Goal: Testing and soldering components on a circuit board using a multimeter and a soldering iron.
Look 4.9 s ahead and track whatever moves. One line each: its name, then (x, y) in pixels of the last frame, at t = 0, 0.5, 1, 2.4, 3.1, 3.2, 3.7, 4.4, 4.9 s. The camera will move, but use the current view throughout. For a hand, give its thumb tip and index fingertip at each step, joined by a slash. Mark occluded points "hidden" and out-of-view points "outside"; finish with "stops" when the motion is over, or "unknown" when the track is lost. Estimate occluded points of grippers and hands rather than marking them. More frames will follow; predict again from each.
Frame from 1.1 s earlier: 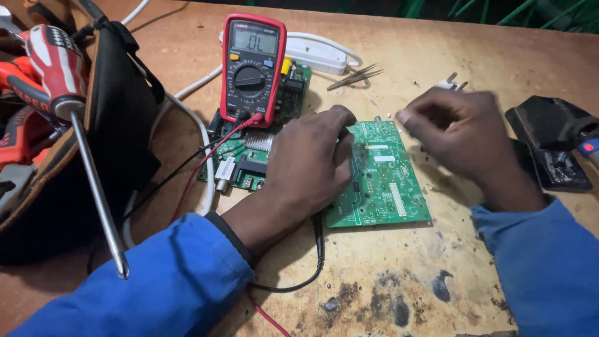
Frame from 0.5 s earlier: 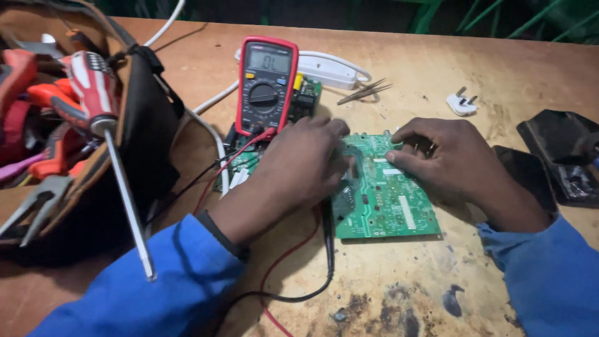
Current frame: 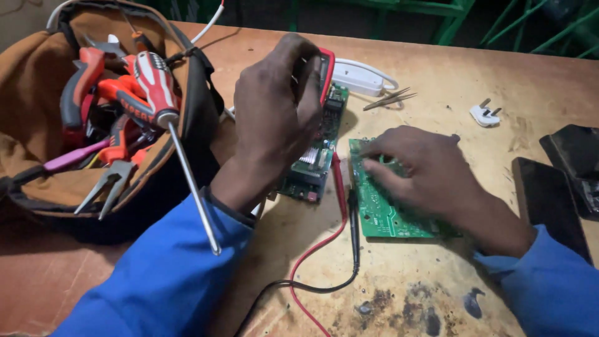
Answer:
red multimeter test probe: (337, 173) (337, 173) (335, 211) (373, 136) (364, 146) (363, 145) (367, 144) (360, 136) (361, 140)
black multimeter test probe: (353, 215) (353, 215) (352, 231) (448, 151) (419, 153) (420, 159) (421, 165) (423, 154) (410, 157)
left hand: (313, 63)/(314, 66) (346, 141)/(344, 130) (342, 194)/(340, 170) (381, 148)/(382, 143) (381, 154)/(381, 151) (378, 153)/(379, 151) (376, 155)/(378, 149) (370, 149)/(372, 142) (368, 149)/(371, 143)
right hand: (366, 165)/(364, 158) (371, 184)/(355, 172) (356, 239)/(331, 237) (473, 108)/(418, 147) (397, 151)/(392, 164) (395, 155)/(389, 163) (406, 167)/(396, 162) (412, 161)/(405, 154) (406, 163)/(395, 153)

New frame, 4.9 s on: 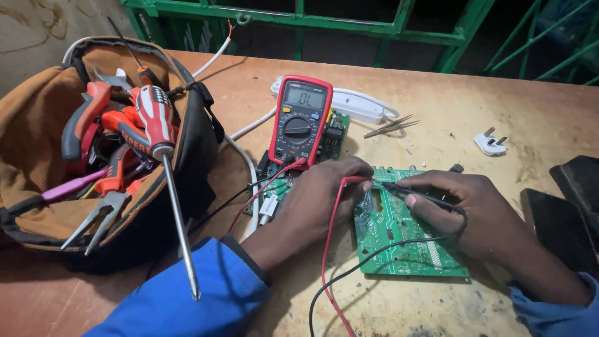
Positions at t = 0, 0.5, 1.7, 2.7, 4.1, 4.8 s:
red multimeter test probe: (358, 180) (356, 179) (374, 198) (375, 198) (353, 168) (359, 173)
black multimeter test probe: (412, 193) (429, 196) (463, 178) (428, 210) (453, 166) (446, 174)
left hand: (368, 184)/(371, 177) (368, 185)/(369, 181) (392, 212)/(396, 207) (395, 210)/(399, 202) (366, 169)/(364, 162) (367, 172)/(370, 164)
right hand: (408, 198)/(396, 187) (425, 197)/(413, 197) (436, 187)/(433, 202) (421, 217)/(408, 212) (439, 172)/(434, 168) (434, 175)/(426, 173)

